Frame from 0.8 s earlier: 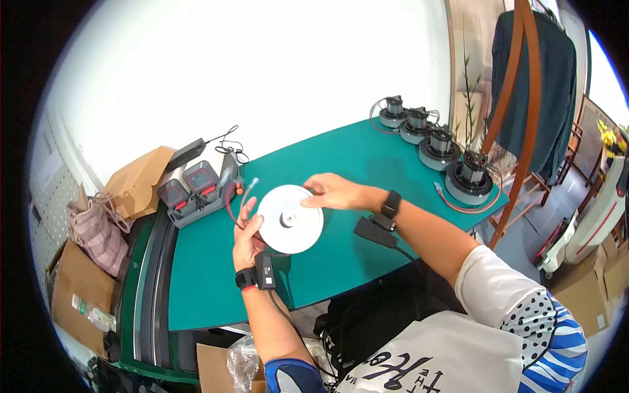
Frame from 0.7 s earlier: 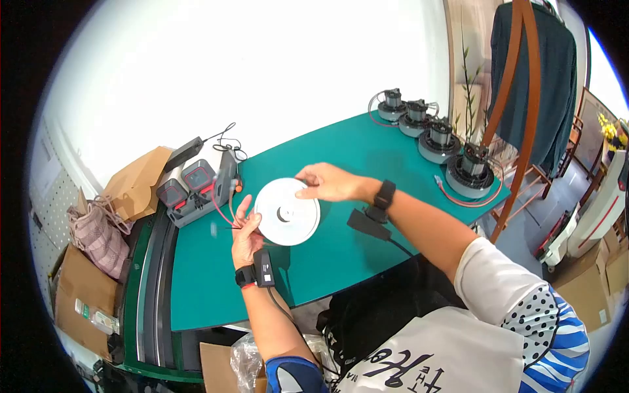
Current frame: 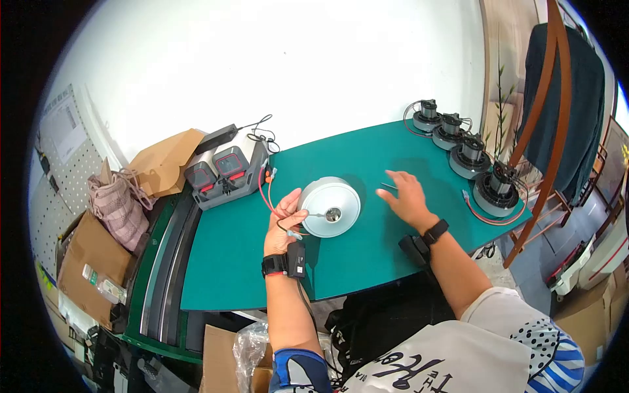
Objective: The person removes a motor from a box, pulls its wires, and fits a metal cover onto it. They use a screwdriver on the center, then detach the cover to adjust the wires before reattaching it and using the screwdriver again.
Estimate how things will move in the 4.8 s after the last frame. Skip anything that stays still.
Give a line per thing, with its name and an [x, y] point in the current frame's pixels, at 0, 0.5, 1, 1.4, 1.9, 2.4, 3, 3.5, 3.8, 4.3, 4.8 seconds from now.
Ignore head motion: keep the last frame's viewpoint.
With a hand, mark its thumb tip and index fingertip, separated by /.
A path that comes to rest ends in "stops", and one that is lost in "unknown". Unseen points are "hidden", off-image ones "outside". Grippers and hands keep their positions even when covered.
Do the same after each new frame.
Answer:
small clear-handled screwdriver: [391, 187] [392, 175] [357, 208] [348, 208] [348, 205] [337, 210] [348, 202] [351, 202] [339, 209] [364, 196] [402, 186]
right hand: [377, 195]/[385, 174] [395, 182]/[396, 184] [363, 211]/[360, 205] [352, 213]/[342, 205] [349, 207]/[345, 205] [337, 215]/[338, 208] [351, 201]/[351, 193] [352, 200]/[350, 196] [343, 219]/[340, 213] [372, 189]/[367, 191] [399, 182]/[397, 176]

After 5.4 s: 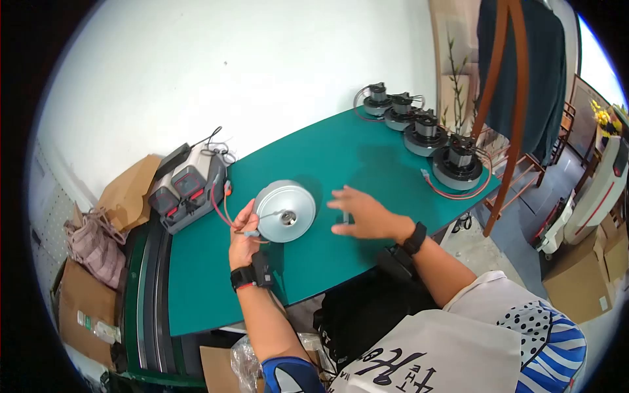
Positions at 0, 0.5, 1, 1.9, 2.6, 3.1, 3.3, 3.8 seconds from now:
motor with silver metal cover and red wires: [284, 210] [276, 224] [278, 223] [281, 228] [285, 216] [287, 206] [293, 142] [335, 101]
left hand: [255, 216]/[254, 201] [242, 207]/[257, 204] [268, 198]/[260, 198] [274, 213]/[266, 194] [235, 205]/[239, 190] [240, 193]/[242, 198] [235, 199]/[239, 203] [244, 204]/[248, 205]
right hand: [338, 233]/[330, 205] [287, 229]/[266, 204] [290, 235]/[271, 212] [294, 248]/[269, 222] [295, 233]/[279, 200] [305, 223]/[293, 195] [308, 161]/[299, 132] [348, 116]/[338, 102]

